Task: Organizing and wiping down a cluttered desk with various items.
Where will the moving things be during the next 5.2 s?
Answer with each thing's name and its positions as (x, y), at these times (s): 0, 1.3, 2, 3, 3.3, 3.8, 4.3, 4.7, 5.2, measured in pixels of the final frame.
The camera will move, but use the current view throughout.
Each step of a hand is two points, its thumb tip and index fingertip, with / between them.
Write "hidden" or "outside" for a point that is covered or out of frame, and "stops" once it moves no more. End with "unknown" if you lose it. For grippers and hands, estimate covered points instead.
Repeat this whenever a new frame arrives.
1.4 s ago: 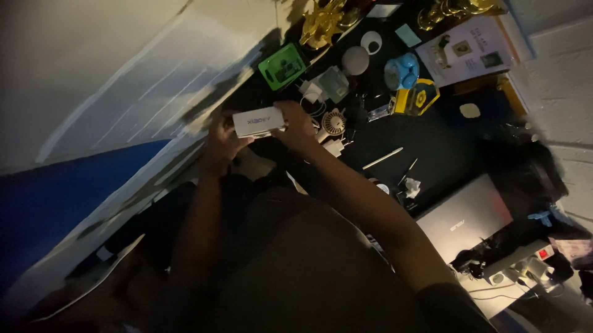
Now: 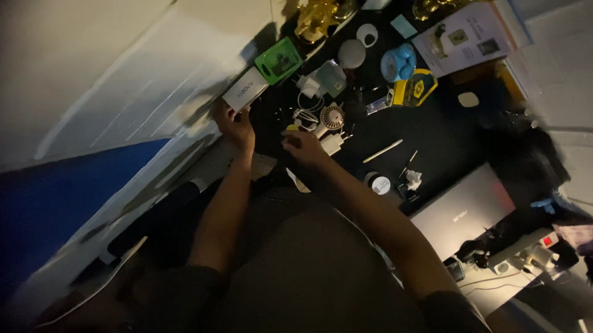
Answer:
dark jar with white lid: (378, 184) (384, 193) (383, 201) (476, 160) (476, 152) stops
gray checkered cloth: hidden (394, 252) (394, 252) (394, 252) (394, 252) (394, 252) (394, 252) (394, 252) (403, 261)
left hand: (246, 104)/(226, 96) (271, 119)/(257, 112) (375, 176)/(377, 167) (382, 174)/(380, 166) (382, 173)/(380, 166) (382, 175)/(380, 168) (382, 177)/(381, 168) (388, 184)/(389, 172) (424, 194)/(429, 185)
right hand: (285, 146)/(283, 133) (373, 195)/(383, 186) (368, 204)/(391, 193) (465, 156)/(492, 156) (470, 144)/(496, 152) (467, 155)/(498, 156) (439, 241)/(447, 238) (431, 264)/(443, 261) (394, 265)/(407, 259)

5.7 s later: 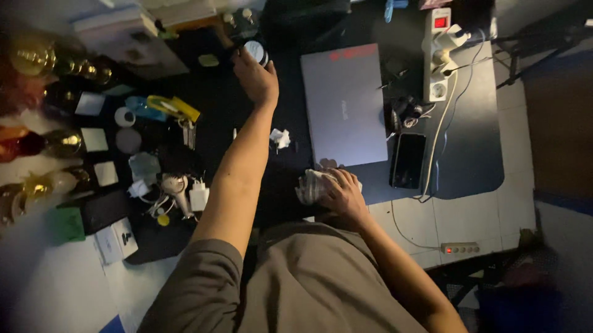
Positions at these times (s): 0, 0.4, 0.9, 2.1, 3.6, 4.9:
dark jar with white lid: (255, 54) (254, 60) (340, 105) (363, 7) outside outside
gray checkered cloth: (322, 187) (320, 185) (330, 182) (330, 182) (312, 183) (249, 179)
left hand: (270, 62)/(241, 45) (268, 64)/(245, 53) (349, 119)/(336, 90) (293, 156)/(278, 142) (272, 166)/(262, 158) (193, 123)/(196, 127)
right hand: (323, 195)/(323, 175) (329, 182)/(333, 165) (338, 112)/(351, 89) (361, 13)/outside (320, 192)/(314, 179) (256, 188)/(248, 176)

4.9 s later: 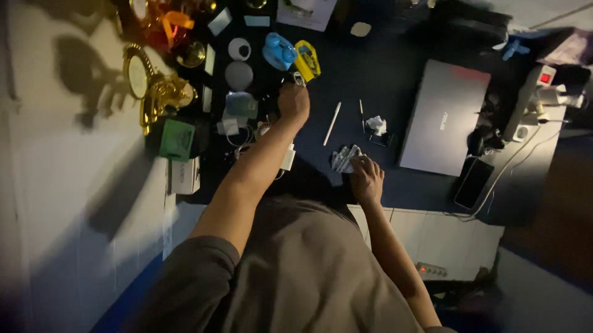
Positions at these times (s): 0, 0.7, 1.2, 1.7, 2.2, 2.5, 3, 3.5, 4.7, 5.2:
yellow tape measure in packaging: (308, 61) (308, 61) (308, 61) (308, 61) (298, 53) (325, 47) (391, 83) (361, 66) (222, 23) (218, 23)
blue alarm clock: (279, 51) (279, 51) (280, 52) (280, 54) (281, 55) (296, 52) (338, 61) (326, 49) stops
left hand: (299, 85)/(296, 90) (299, 85)/(297, 88) (284, 39)/(280, 41) (280, 46)/(275, 42) (274, 41)/(275, 42) (286, 45)/(286, 45) (335, 52)/(335, 53) (307, 34)/(300, 30) (237, 67)/(215, 52) (238, 67)/(212, 48)
right hand: (353, 171)/(351, 158) (346, 172)/(356, 153) (337, 136)/(336, 131) (302, 42)/(307, 37) (308, 43)/(318, 42) (337, 42)/(344, 44) (419, 73)/(419, 76) (386, 55)/(392, 59) (229, 2)/outside outside

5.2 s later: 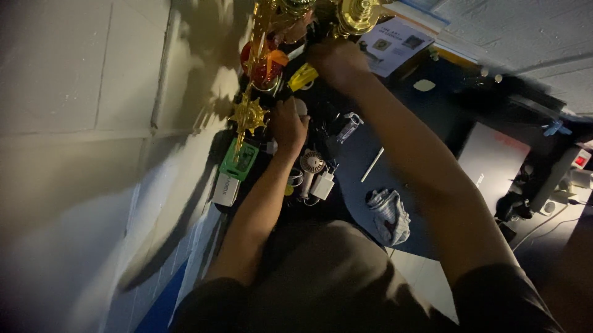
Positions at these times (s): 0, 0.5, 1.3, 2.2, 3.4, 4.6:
gray checkered cloth: (388, 215) (388, 215) (388, 215) (385, 229) (391, 234) (390, 234)
yellow tape measure in packaging: (303, 77) (302, 81) (309, 89) stops
blue alarm clock: (391, 118) (391, 118) (391, 118) (391, 118) (389, 110) (363, 97)
left hand: (308, 118)/(291, 96) (307, 119)/(291, 98) (311, 127)/(294, 101) (352, 133)/(350, 116) (402, 109)/(403, 107) (373, 92)/(372, 91)
right hand: (317, 64)/(308, 58) (320, 67)/(311, 61) (370, 159)/(374, 147) (378, 237)/(386, 223) (390, 247)/(393, 234) (390, 245)/(392, 230)

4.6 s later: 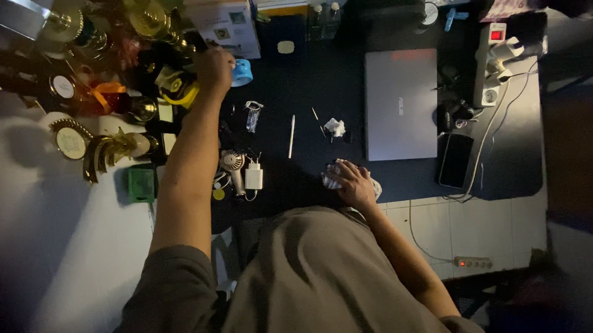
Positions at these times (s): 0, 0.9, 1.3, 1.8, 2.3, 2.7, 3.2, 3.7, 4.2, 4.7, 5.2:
gray checkered cloth: (347, 180) (347, 180) (348, 181) (348, 180) (347, 179) (345, 177) (342, 176) (330, 181) (336, 173) stops
left hand: (234, 62)/(234, 62) (235, 59)/(235, 61) (230, 57)/(232, 57) (235, 53)/(234, 53) (227, 66)/(226, 58) (253, 120)/(254, 116) (239, 142)/(237, 137) (233, 149)/(230, 147) (223, 118)/(218, 108) (250, 112)/(241, 102) (263, 128)/(248, 117)
right hand: (338, 190)/(331, 175) (340, 190)/(332, 172) (341, 188)/(330, 174) (338, 190)/(329, 173) (339, 190)/(334, 177) (334, 184)/(327, 170) (333, 187)/(324, 167) (320, 192)/(312, 168) (327, 181)/(320, 161) (325, 180)/(325, 159) (331, 162)/(330, 153)

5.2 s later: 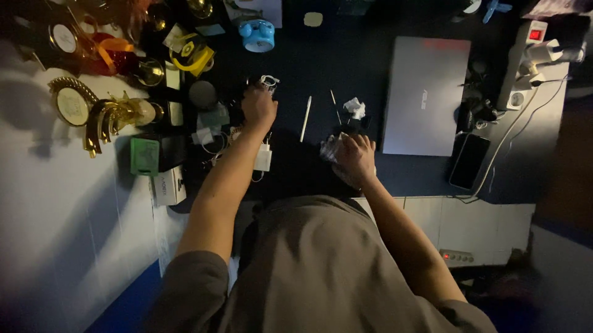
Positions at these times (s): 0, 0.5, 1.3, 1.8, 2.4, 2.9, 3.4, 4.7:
small clear plastic packet: (269, 91) hidden hidden (269, 91) (283, 119) (295, 143) (286, 154) (208, 150)
left hand: (274, 101)/(259, 87) (267, 97)/(262, 96) (272, 107)/(266, 101) (271, 104)/(262, 99) (284, 118)/(280, 118) (305, 148)/(298, 150) (298, 157)/(287, 158) (217, 151)/(222, 148)
right hand: (342, 144)/(343, 134) (342, 165)/(349, 148) (352, 158)/(352, 149) (353, 158)/(354, 148) (350, 154)/(352, 141) (302, 157)/(300, 145) (300, 164)/(294, 158) (217, 154)/(213, 140)

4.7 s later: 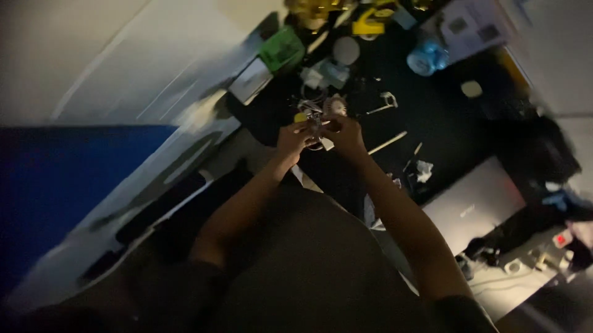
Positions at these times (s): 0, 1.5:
small clear plastic packet: (315, 120) (293, 48)
left hand: (311, 126)/(313, 126) (294, 49)/(296, 55)
right hand: (318, 130)/(323, 117) (295, 50)/(301, 46)

